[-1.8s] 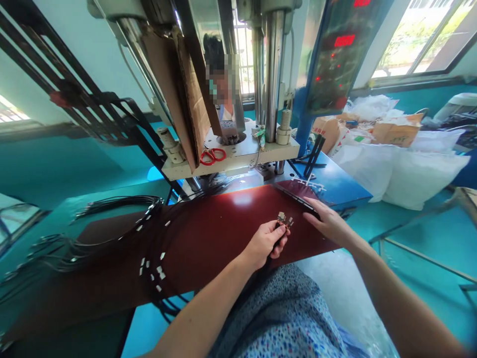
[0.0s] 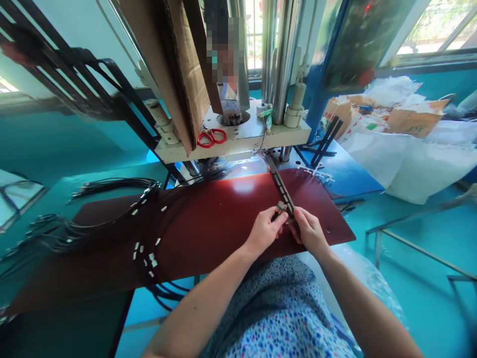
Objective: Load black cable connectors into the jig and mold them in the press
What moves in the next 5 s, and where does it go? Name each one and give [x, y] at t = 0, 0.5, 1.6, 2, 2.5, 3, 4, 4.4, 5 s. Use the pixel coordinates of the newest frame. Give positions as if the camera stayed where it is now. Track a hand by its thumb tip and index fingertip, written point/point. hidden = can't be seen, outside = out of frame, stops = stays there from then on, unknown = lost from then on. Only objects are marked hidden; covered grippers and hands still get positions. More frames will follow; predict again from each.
metal jig bar: [283, 195] [285, 196] [281, 198] [280, 199] [285, 197] [282, 199] [280, 200] [273, 200] [275, 198]
bundle of black cables: [171, 294] [168, 296] [165, 294] [166, 294] [230, 288] [232, 287] [231, 286] [228, 292] [229, 287]
left hand: [286, 212]/[286, 220] [290, 215]/[284, 223] [284, 209]/[280, 214] [280, 204]/[279, 211] [278, 203]/[275, 208] [277, 203]/[275, 209] [271, 196]/[267, 203] [266, 197]/[263, 204] [262, 193]/[262, 202]
right hand: [294, 209]/[288, 218] [295, 209]/[287, 200] [292, 210]/[284, 202] [290, 210]/[282, 201] [295, 210]/[287, 201] [290, 211]/[284, 202] [290, 211]/[282, 204] [282, 213]/[276, 205] [286, 211]/[279, 205]

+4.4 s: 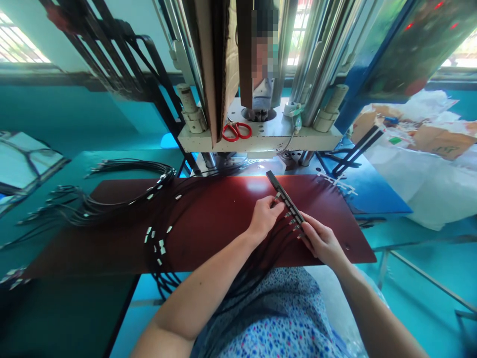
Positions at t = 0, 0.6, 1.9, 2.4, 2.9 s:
metal jig bar: [289, 205] [291, 203] [290, 215] stops
bundle of black cables: [235, 293] [236, 288] [265, 226] stops
bundle of black cables: [160, 212] [160, 212] [160, 212] [160, 212] [175, 200]
left hand: [286, 202]/[281, 209] [282, 197]/[280, 206] [249, 174]/[242, 164] [246, 171]/[242, 163] [260, 178]/[257, 179]
right hand: [302, 222]/[293, 212] [306, 220]/[296, 212] [283, 149]/[284, 155] unknown

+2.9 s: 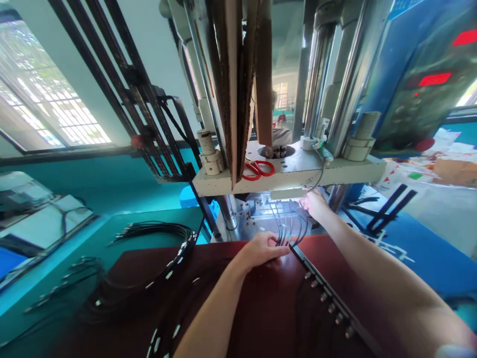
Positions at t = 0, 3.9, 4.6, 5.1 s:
metal jig bar: [332, 295] hidden [280, 209] hidden
bundle of black cables: [306, 323] [249, 267] [255, 270] [255, 268]
left hand: [289, 250]/[284, 247] [272, 248]/[269, 257] [277, 245]/[275, 243] [280, 214]/[278, 206]

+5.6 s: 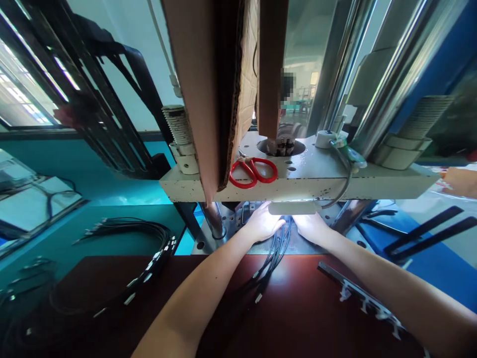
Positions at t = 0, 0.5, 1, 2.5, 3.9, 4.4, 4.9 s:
bundle of black cables: [246, 288] [246, 289] [246, 290] [239, 293] [239, 293] [239, 293] [226, 307]
left hand: [285, 222]/[286, 214] [288, 217]/[289, 208] [285, 210]/[286, 204] [248, 213]/[255, 201] unknown
right hand: [297, 215]/[285, 211] [302, 215]/[290, 212] [299, 211]/[287, 208] [305, 207]/[296, 204] unknown

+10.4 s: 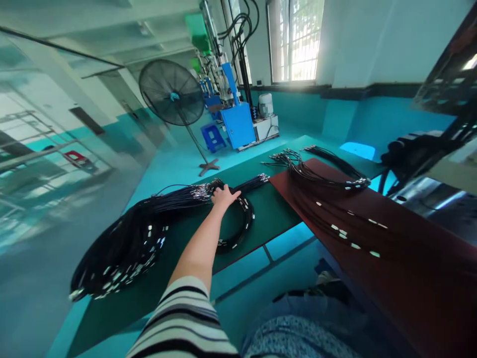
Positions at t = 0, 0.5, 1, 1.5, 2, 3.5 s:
bundle of black cables: [237, 217] [236, 214] [343, 191] [398, 248] outside [462, 263]
left hand: [241, 191]/[228, 185] [229, 190]/[226, 187] [344, 192]/[344, 181] outside unknown

